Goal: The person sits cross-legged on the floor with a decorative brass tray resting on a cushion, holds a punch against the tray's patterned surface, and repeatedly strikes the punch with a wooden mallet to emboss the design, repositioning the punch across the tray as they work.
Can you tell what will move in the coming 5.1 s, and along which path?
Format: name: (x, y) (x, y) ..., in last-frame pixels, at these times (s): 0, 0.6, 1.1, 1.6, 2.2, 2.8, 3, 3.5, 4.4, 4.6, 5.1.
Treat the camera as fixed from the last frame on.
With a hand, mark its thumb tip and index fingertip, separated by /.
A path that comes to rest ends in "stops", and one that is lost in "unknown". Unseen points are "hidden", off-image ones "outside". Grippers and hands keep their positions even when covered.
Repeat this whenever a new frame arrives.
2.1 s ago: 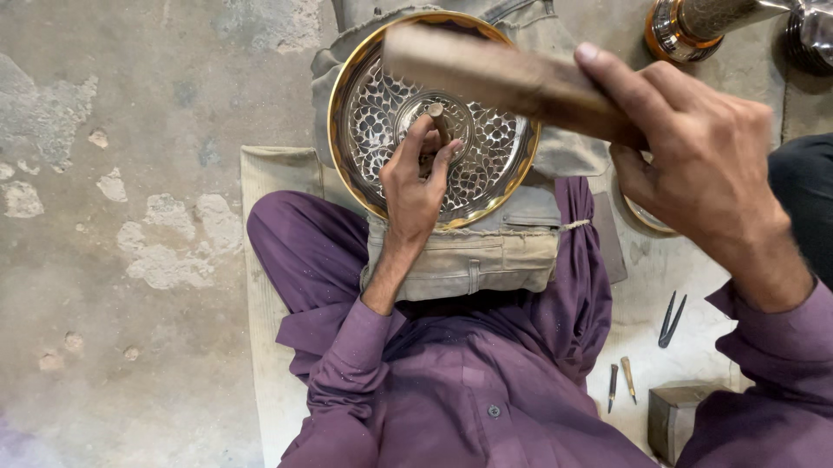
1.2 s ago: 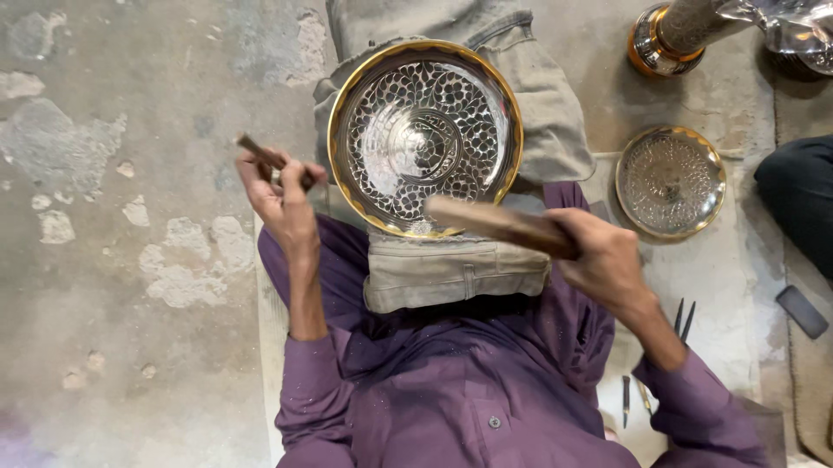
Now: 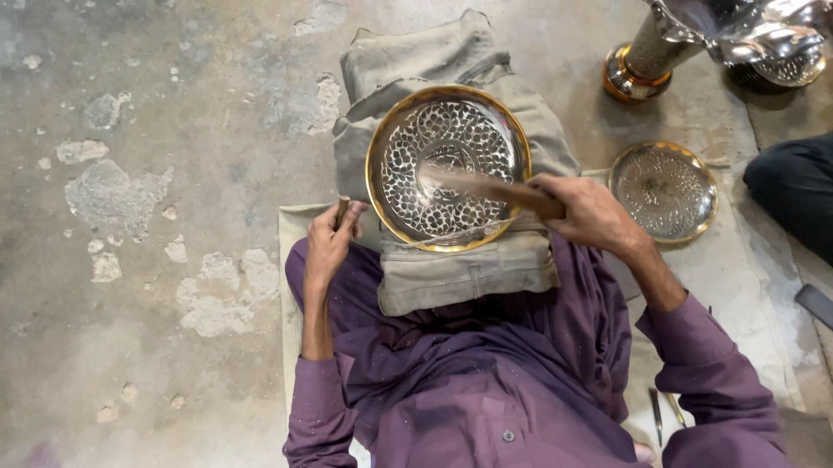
wooden mallet stick: (501, 192) (531, 184) (647, 244) (636, 193) (579, 170) (549, 158) (551, 147) (577, 168) (570, 143) (569, 147) (576, 159)
metal punch: (342, 212) (351, 219) (398, 168) (453, 161) (464, 172) stops
left hand: (362, 198)/(368, 204) (370, 221)/(367, 223) (416, 177)/(405, 161) (462, 189)/(447, 141) (458, 195)/(461, 153) stops
right hand: (540, 217)/(530, 185) (541, 234)/(550, 198) (582, 255)/(603, 243) (617, 247)/(640, 217) (594, 212)/(613, 168) (588, 193)/(567, 140) (596, 186)/(581, 126) (595, 182)/(569, 146) (604, 189)/(595, 124) (602, 178)/(596, 121) (602, 175)/(584, 127)

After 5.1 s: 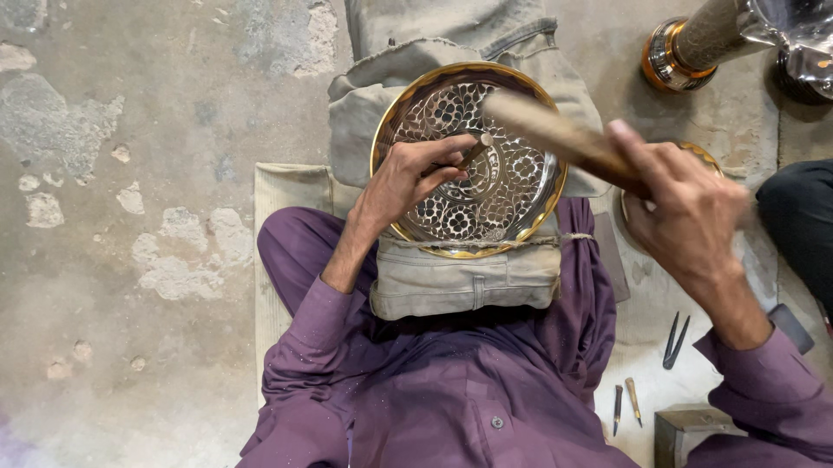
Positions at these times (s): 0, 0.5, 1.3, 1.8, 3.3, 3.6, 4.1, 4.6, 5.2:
wooden mallet stick: (599, 155) (597, 153) (612, 153) (605, 154) (622, 143) (601, 175) (601, 165) (600, 175) (606, 148)
right hand: (621, 176)/(617, 123) (620, 184)/(630, 129) (619, 199)/(631, 139) (621, 199)/(635, 133) (623, 197)/(652, 134) (620, 189)/(601, 141) (618, 195)/(616, 141) (619, 192)/(602, 144) (617, 190)/(637, 122)

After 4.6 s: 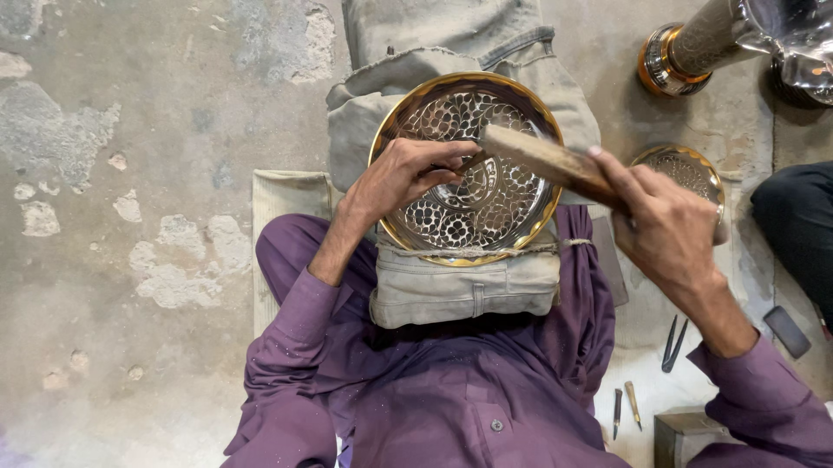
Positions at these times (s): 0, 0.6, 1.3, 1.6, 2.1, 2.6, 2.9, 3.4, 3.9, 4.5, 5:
wooden mallet stick: (599, 179) (604, 153) (597, 161) (622, 141) (600, 150) (586, 156) (599, 148) (602, 152) (600, 153) (628, 127) (628, 138)
right hand: (617, 196)/(600, 149) (616, 195)/(635, 127) (621, 193)/(620, 133) (612, 189)/(647, 134) (622, 182)/(629, 125) (620, 193)/(609, 133) (621, 179)/(622, 129) (618, 186)/(625, 135) (618, 184)/(623, 133) (616, 183)/(654, 130) (607, 178)/(633, 135)

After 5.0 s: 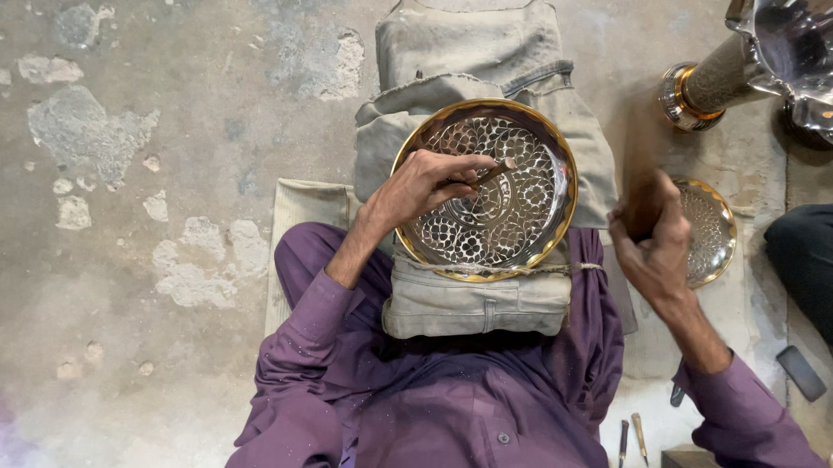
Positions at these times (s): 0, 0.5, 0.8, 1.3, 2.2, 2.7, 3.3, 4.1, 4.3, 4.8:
wooden mallet stick: (640, 169) (642, 170) (610, 177) (599, 191) (603, 186) (609, 199) (617, 206) (605, 196) (655, 161) (630, 184)
right hand: (619, 206)/(646, 166) (620, 206)/(650, 171) (633, 215)/(641, 166) (631, 210)/(619, 175) (625, 200)/(627, 168) (635, 214)/(627, 182) (640, 220)/(629, 189) (624, 219)/(618, 189) (612, 214)/(631, 194) (622, 211)/(633, 185)

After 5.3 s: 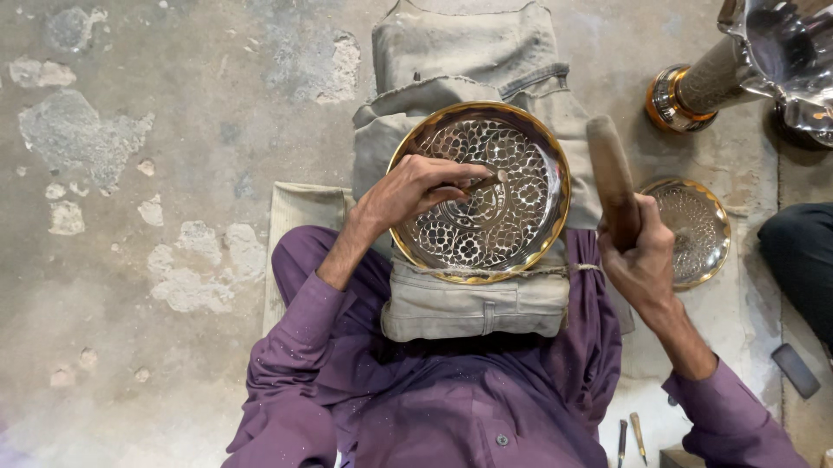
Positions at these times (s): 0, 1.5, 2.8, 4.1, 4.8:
wooden mallet stick: (614, 185) (638, 162) (582, 181) (604, 162) (613, 187)
metal punch: (485, 183) (437, 161) (476, 176) stops
left hand: (463, 201)/(489, 169) (444, 191)/(436, 142) (467, 198)/(475, 162) stops
right hand: (604, 225)/(620, 198) (561, 216)/(575, 202) (607, 213)/(600, 160) (620, 209)/(633, 149) (628, 203)/(612, 159)

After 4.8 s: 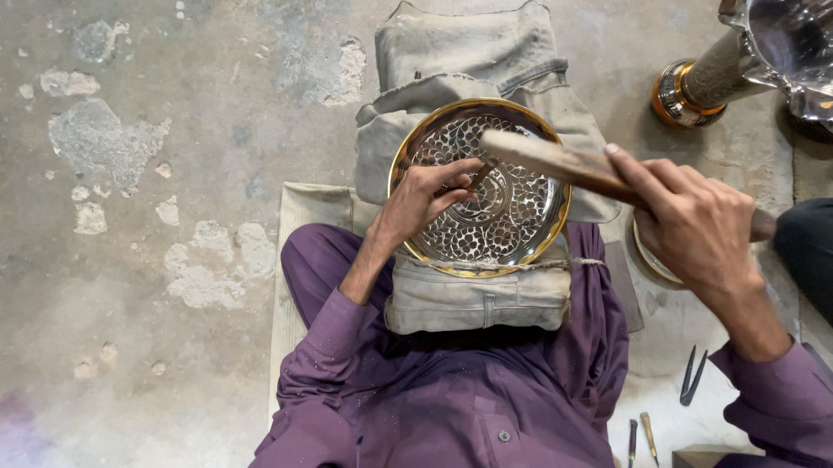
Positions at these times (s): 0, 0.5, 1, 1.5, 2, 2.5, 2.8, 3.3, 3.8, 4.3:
wooden mallet stick: (618, 182) (610, 169) (597, 174) (601, 170) (601, 183) (604, 192) (607, 195) stops
right hand: (635, 198)/(617, 154) (629, 214)/(629, 151) (625, 208)/(625, 148) (623, 214)/(623, 153) (620, 213)/(613, 166) (623, 211)/(606, 166) (632, 205)/(609, 165) stops

